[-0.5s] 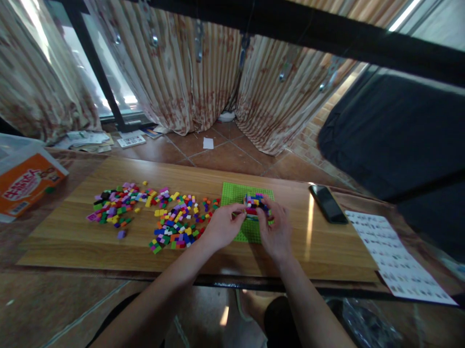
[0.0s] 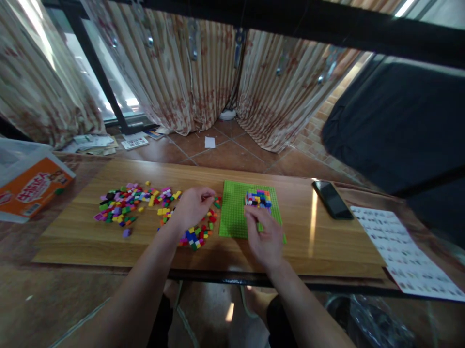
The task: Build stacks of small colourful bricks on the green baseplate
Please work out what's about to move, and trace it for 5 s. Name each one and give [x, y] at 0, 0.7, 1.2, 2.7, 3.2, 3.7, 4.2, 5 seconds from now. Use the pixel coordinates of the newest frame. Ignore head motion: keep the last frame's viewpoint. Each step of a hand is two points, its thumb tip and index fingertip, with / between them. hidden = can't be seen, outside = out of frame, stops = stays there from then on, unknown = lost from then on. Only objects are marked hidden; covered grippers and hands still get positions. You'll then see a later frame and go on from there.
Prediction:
long white brick: hidden hidden hidden hidden hidden [195, 229] [215, 211] [219, 216]
left hand: [212, 198]/[218, 198] [210, 213]/[213, 215] [217, 207]/[217, 205] [173, 214]/[178, 217] [183, 214]/[185, 218] [191, 207]/[193, 212] [217, 215]/[220, 208] [216, 213]/[219, 211]
right hand: [251, 216]/[241, 211] [229, 222]/[222, 221] [231, 221]/[224, 220] [201, 234]/[197, 232] [188, 240]/[186, 229] [200, 229]/[193, 225] [218, 211]/[218, 206] [219, 207]/[218, 209]

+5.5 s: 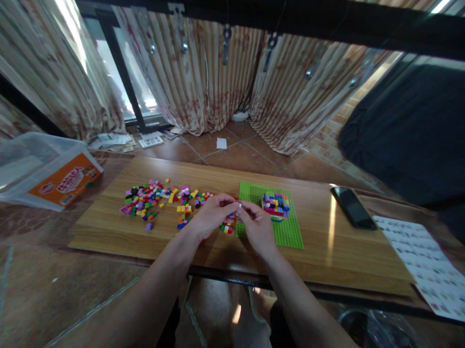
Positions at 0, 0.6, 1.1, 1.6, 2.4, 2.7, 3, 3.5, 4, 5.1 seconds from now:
long white brick: [239, 207] [245, 206] [246, 210] [246, 214] [234, 210] [234, 215] [231, 215] [213, 232] hidden hidden
small blue brick: hidden [242, 203] [239, 211] [237, 208] hidden hidden hidden [240, 208] [250, 209] [279, 202]
left hand: [244, 205]/[239, 207] [239, 204]/[239, 201] [243, 205]/[240, 209] [238, 206]/[236, 210] [226, 208]/[227, 212] [227, 205]/[227, 211] [228, 207]/[229, 210] [243, 207]/[240, 210] [252, 210]/[248, 214] [266, 212]/[265, 216]
right hand: [237, 209]/[235, 204] [246, 204]/[243, 203] [241, 208]/[238, 206] [245, 209]/[241, 202] [236, 214]/[235, 208] [238, 216]/[233, 211] [233, 218]/[229, 213] [238, 215]/[240, 205] [250, 215]/[245, 209] [284, 206]/[280, 205]

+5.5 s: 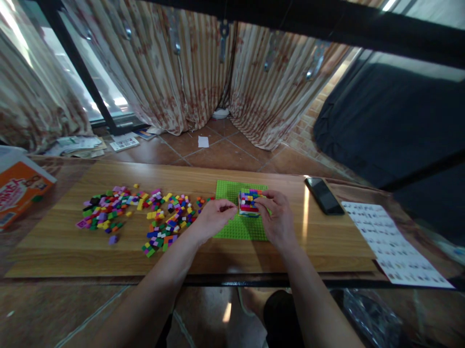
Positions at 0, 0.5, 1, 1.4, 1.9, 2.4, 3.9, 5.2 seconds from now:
small yellow brick: hidden hidden hidden hidden hidden [229, 209] [248, 204] [243, 205]
left hand: [239, 211]/[240, 215] [238, 210]/[238, 215] [237, 211]/[238, 216] [237, 211]/[238, 216] [239, 213]/[239, 217] [231, 200]/[236, 205] [237, 210]/[241, 211] [238, 215]/[246, 207]
right hand: [258, 202]/[252, 202] [256, 203]/[252, 202] [264, 196]/[269, 187] [255, 197]/[259, 187] [254, 198]/[258, 188] [286, 191]/[280, 188] [250, 208]/[248, 207] [246, 208]/[243, 207]

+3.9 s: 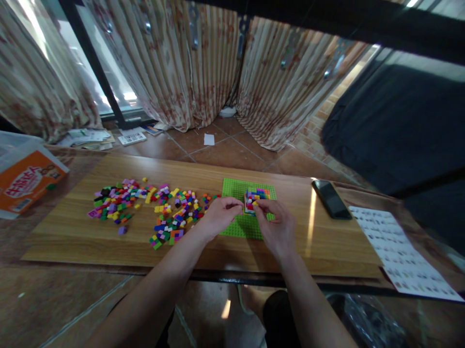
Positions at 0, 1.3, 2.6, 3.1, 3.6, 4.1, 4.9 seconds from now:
small blue brick: hidden hidden hidden hidden [201, 211] [214, 217] [259, 203]
left hand: [244, 209]/[248, 210] [244, 213]/[252, 206] [241, 211]/[248, 205] [220, 189]/[226, 196] [207, 185]/[217, 197] [228, 197]/[235, 206] [248, 212]/[251, 208]
right hand: [257, 207]/[255, 206] [253, 206]/[250, 205] [250, 207]/[246, 206] [234, 219]/[227, 217] [209, 228]/[207, 222] [214, 221]/[212, 217] [263, 204]/[258, 205]

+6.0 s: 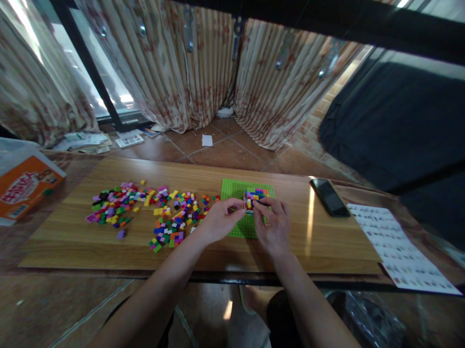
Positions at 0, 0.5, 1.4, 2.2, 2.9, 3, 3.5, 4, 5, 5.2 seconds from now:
long white brick: [193, 230] [193, 230] [190, 238] [269, 201] [262, 203] stops
left hand: [245, 211]/[250, 209] [222, 194]/[225, 190] [205, 187]/[207, 183] [228, 196]/[229, 193] [252, 214]/[258, 201] stops
right hand: [257, 208]/[251, 203] [275, 203]/[271, 193] [194, 236]/[187, 235] [275, 205]/[271, 202] [267, 206]/[263, 204] [266, 206]/[263, 204] [274, 198]/[270, 201] [268, 199]/[267, 202] stops

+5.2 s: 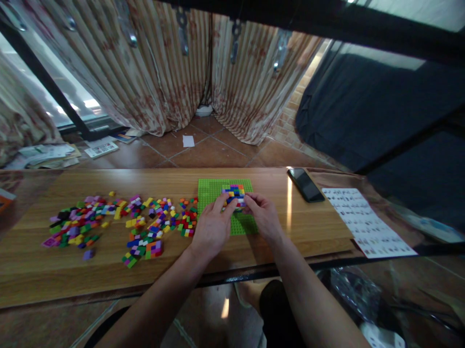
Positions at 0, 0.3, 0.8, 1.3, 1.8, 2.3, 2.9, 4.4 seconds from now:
left hand: [228, 216]/[237, 201] [227, 214]/[237, 201] [229, 216]/[237, 202] [221, 208]/[225, 192] [226, 212]/[230, 195] [220, 209]/[223, 191] [159, 187]/[159, 173] [202, 211]/[203, 214]
right hand: [244, 196]/[243, 196] [243, 197]/[243, 196] [243, 197]/[243, 197] [245, 196]/[243, 200] [243, 196]/[243, 196] [263, 188]/[257, 193] [189, 238]/[188, 234] [201, 213]/[202, 213]

